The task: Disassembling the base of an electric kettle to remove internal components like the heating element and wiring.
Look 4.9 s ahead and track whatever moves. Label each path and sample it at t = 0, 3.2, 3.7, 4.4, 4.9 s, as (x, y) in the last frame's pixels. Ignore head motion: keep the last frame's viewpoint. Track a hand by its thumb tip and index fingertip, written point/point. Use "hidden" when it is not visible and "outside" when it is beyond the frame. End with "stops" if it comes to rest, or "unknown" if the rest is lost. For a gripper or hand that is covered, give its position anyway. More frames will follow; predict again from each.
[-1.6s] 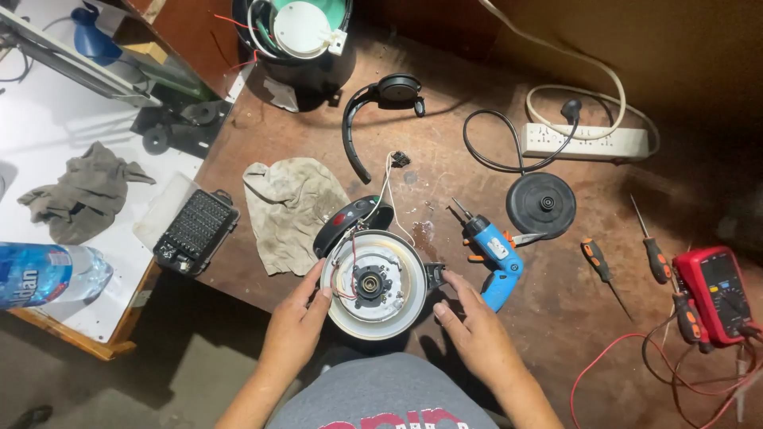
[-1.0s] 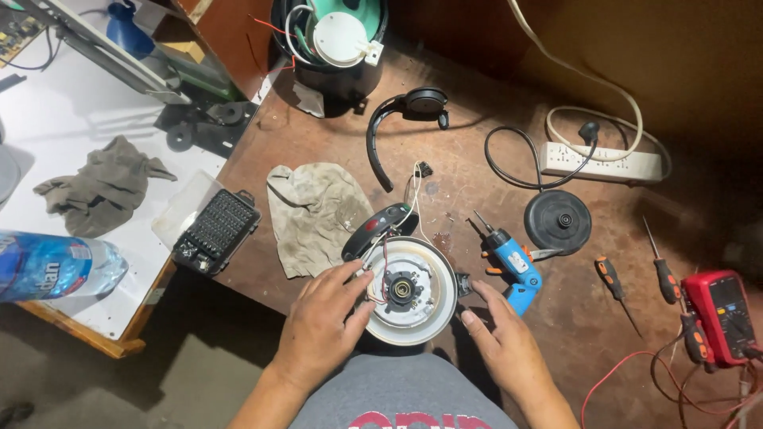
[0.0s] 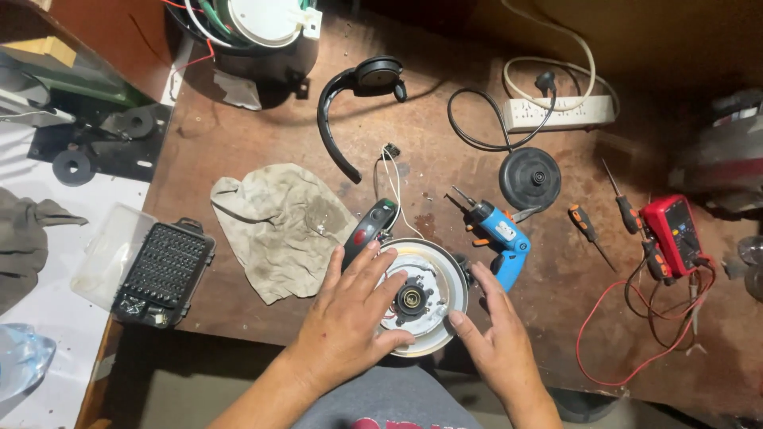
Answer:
screwdriver bit case with clear lid: (163, 273) (157, 272) (173, 249) (69, 249) (74, 251)
left hand: (412, 343)/(404, 277) (91, 303)/(75, 277) (178, 287)/(180, 244) (129, 277)/(93, 235) (282, 311)/(274, 270)
right hand: (453, 314)/(473, 268) (354, 331)/(350, 325) unknown

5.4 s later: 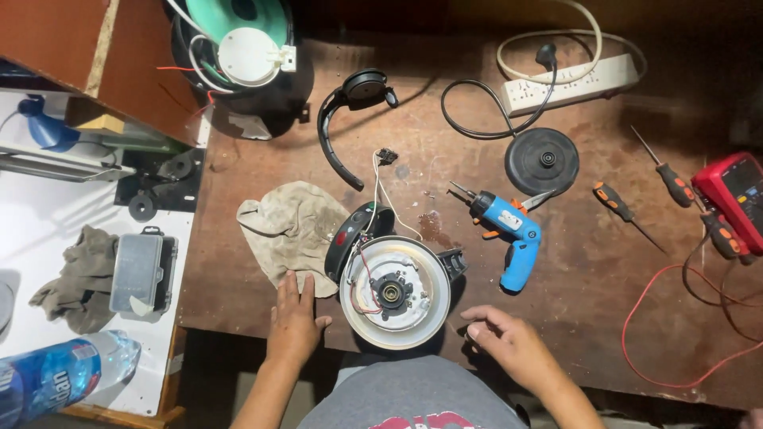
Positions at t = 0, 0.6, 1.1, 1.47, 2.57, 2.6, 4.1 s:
right hand: (471, 331)/(463, 323) (434, 360)/(416, 331) (435, 363)/(415, 329) (485, 301)/(473, 277) (519, 219)/(531, 256) (527, 221)/(539, 257) (501, 299)/(425, 289)

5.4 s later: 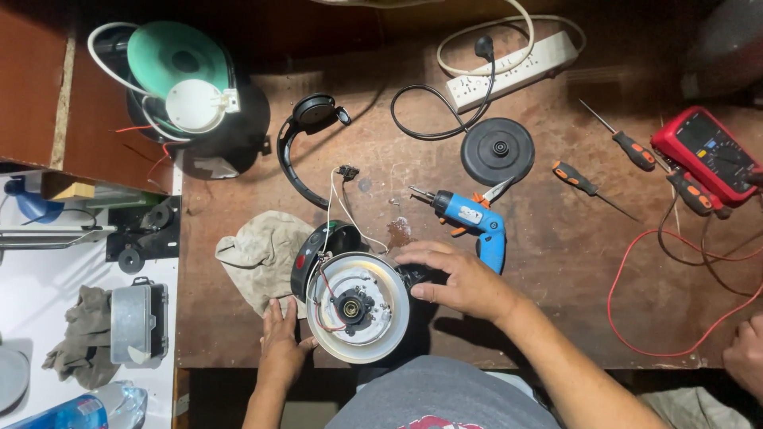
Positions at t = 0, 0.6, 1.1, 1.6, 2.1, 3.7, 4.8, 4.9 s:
red and black precision screwdriver: (693, 185) (693, 185) (693, 185) hidden hidden hidden (752, 220) (715, 216)
left hand: (315, 339)/(291, 297) (317, 339)/(292, 297) (318, 340)/(294, 299) (301, 333)/(294, 307) (258, 313)/(261, 298) unknown
right hand: (412, 290)/(397, 260) (432, 276)/(425, 267) (470, 264)/(463, 270) (461, 301)/(456, 306) (454, 299)/(451, 301) (714, 281)/(704, 291) outside outside

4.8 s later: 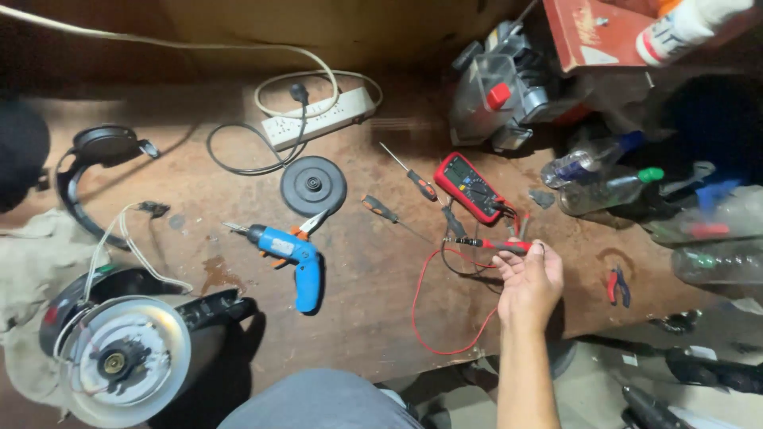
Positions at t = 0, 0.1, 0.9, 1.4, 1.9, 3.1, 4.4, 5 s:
steel electric kettle body with open base: (125, 355) (125, 355) (132, 365) (156, 350) (158, 359) (170, 355) (178, 354) (177, 363)
red and black precision screwdriver: (491, 244) (456, 247) outside outside outside hidden hidden (75, 357)
right hand: (538, 247)/(536, 242) (507, 238)/(506, 233) (60, 339)/(44, 310) (65, 335)/(61, 309) (69, 346)/(57, 321) (107, 344)/(125, 331) (10, 348)/(33, 375) (33, 379)/(51, 353)

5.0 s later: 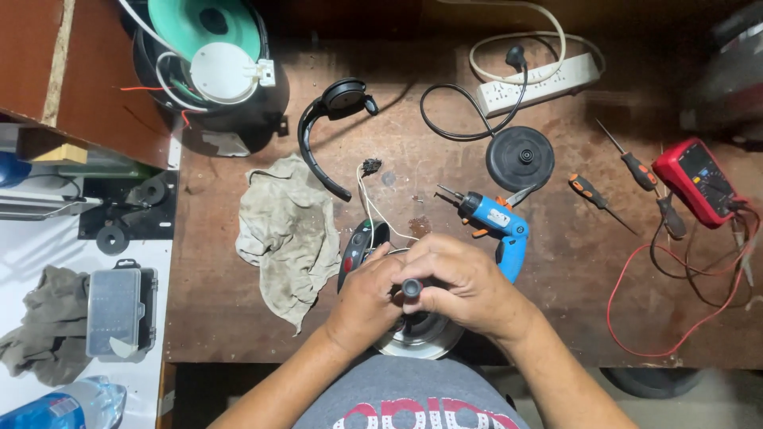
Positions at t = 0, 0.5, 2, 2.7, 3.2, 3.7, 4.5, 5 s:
steel electric kettle body with open base: (411, 306) (408, 310) (401, 301) (402, 303) (404, 301) (404, 302) (414, 307) (427, 308)
red and black precision screwdriver: (411, 290) hidden hidden hidden hidden hidden hidden (469, 228)
left hand: (419, 291)/(409, 280) (396, 306)/(393, 299) (407, 305)/(397, 289) (407, 304)/(399, 292) (407, 303)/(400, 293) (404, 302)/(400, 295) (404, 300)/(400, 294) (416, 294)/(413, 277)
right hand: (400, 303)/(397, 282) (404, 302)/(407, 291) (409, 312)/(402, 304) (421, 312)/(397, 306) (414, 317)/(397, 309) (415, 327)/(398, 313) (423, 286)/(403, 281) (480, 209)/(473, 193)

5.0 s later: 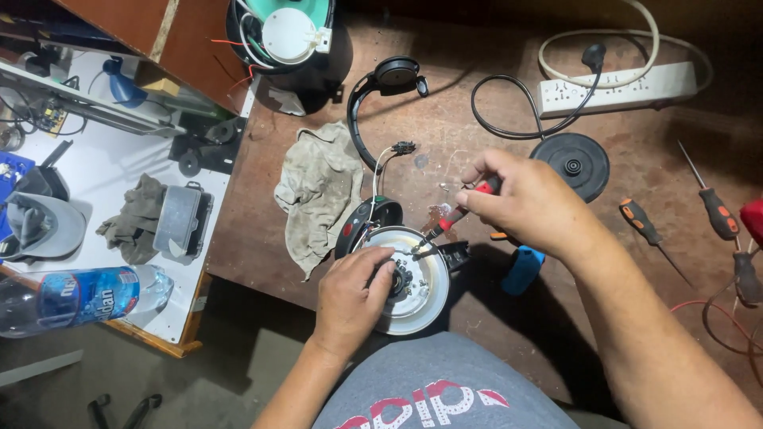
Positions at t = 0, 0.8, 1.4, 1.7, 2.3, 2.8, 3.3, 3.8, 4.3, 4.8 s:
steel electric kettle body with open base: (398, 280) (396, 284) (397, 283) (395, 275) (405, 269) (400, 269) (397, 268) (398, 268) (397, 270) (384, 271)
red and black precision screwdriver: (455, 214) (477, 257) (480, 258) (464, 282) (438, 281) (425, 284) (389, 267) (381, 263) hidden hidden
left hand: (392, 265)/(394, 248) (381, 270)/(392, 268) (378, 273)/(397, 265) (396, 284)/(398, 259) (413, 294)/(405, 269) (409, 297)/(399, 272) (400, 290)/(396, 271) (402, 291)/(396, 272) (394, 280)/(396, 274) (401, 272)/(422, 262)
right hand: (468, 198)/(469, 182) (482, 250)/(488, 230) (484, 257)/(494, 231) (468, 292)/(481, 266) (440, 292)/(459, 276) (426, 297)/(441, 283) (390, 279)/(399, 260) (407, 296)/(385, 278) (366, 264)/(368, 295) (374, 256)/(377, 284)

